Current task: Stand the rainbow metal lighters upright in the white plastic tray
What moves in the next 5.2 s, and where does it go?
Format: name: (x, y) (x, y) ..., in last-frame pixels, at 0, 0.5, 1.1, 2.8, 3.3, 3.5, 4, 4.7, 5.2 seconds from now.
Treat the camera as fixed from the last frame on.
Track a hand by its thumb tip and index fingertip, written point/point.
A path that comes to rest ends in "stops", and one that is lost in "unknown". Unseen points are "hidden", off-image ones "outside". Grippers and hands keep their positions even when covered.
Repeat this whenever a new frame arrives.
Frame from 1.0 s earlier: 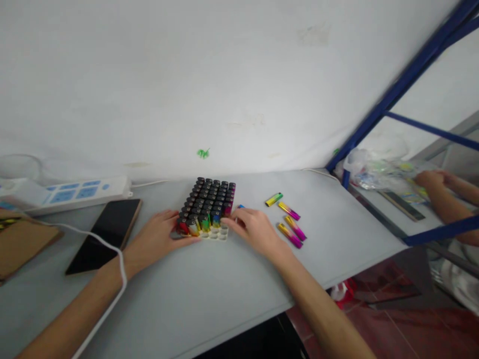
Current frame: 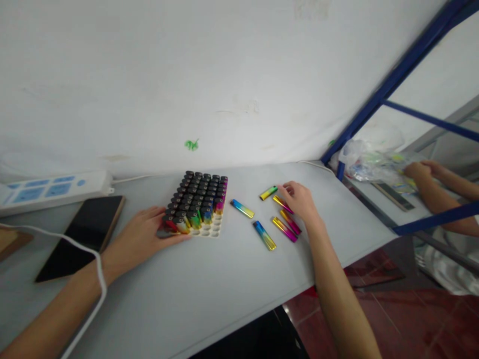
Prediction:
purple and gold metal lighter: (283, 204) (285, 201) (283, 189) (226, 209) (219, 211) stops
right hand: (278, 186)/(281, 190) (278, 203)/(285, 204) (278, 185)/(278, 188) (227, 206)/(229, 212) (214, 215)/(219, 216) (231, 206)/(235, 207) (268, 193)/(266, 186) (277, 190)/(277, 181) (274, 194)/(272, 189)

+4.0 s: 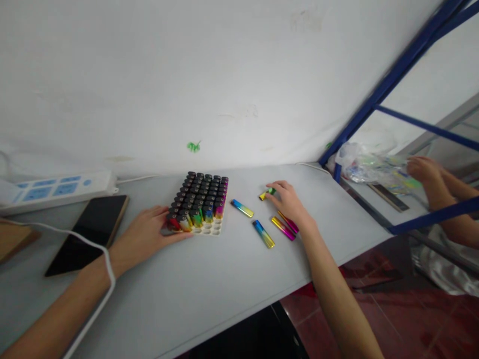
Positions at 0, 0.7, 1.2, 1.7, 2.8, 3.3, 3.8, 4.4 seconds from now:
green and gold metal lighter: (266, 193) (266, 194) (265, 194) (266, 193) (250, 192) (239, 203) (223, 206) (197, 224)
right hand: (267, 193)/(265, 187) (276, 190)/(275, 181) (273, 193)/(271, 189) (290, 209)/(291, 205) (244, 175)/(243, 184) (226, 199)/(234, 216) (216, 207)/(219, 211) (191, 228)/(200, 233)

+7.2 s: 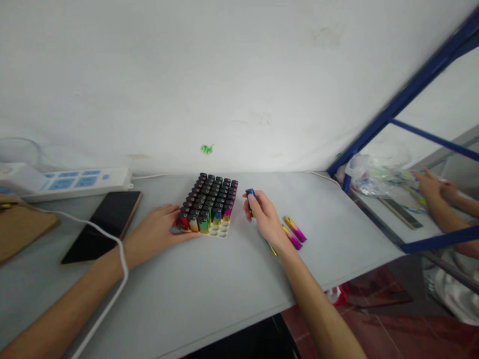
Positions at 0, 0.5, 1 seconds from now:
blue and gold metal lighter: (251, 202) (223, 220) (217, 222)
right hand: (248, 196)/(242, 201) (227, 217)/(229, 221) (222, 223)/(230, 228)

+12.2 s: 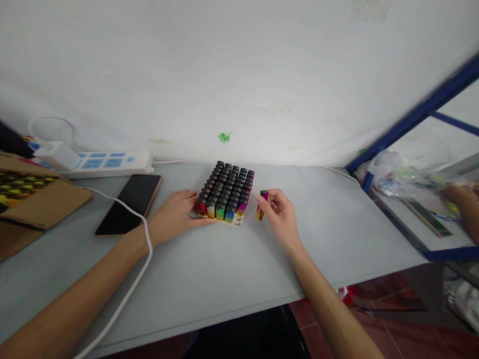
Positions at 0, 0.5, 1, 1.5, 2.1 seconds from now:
purple and gold metal lighter: (262, 204) (242, 214) (240, 213) (238, 214) hidden
right hand: (257, 198)/(262, 202) (235, 213)/(247, 216) (233, 224)/(246, 218) (256, 180)/(256, 172) (248, 167)/(238, 162)

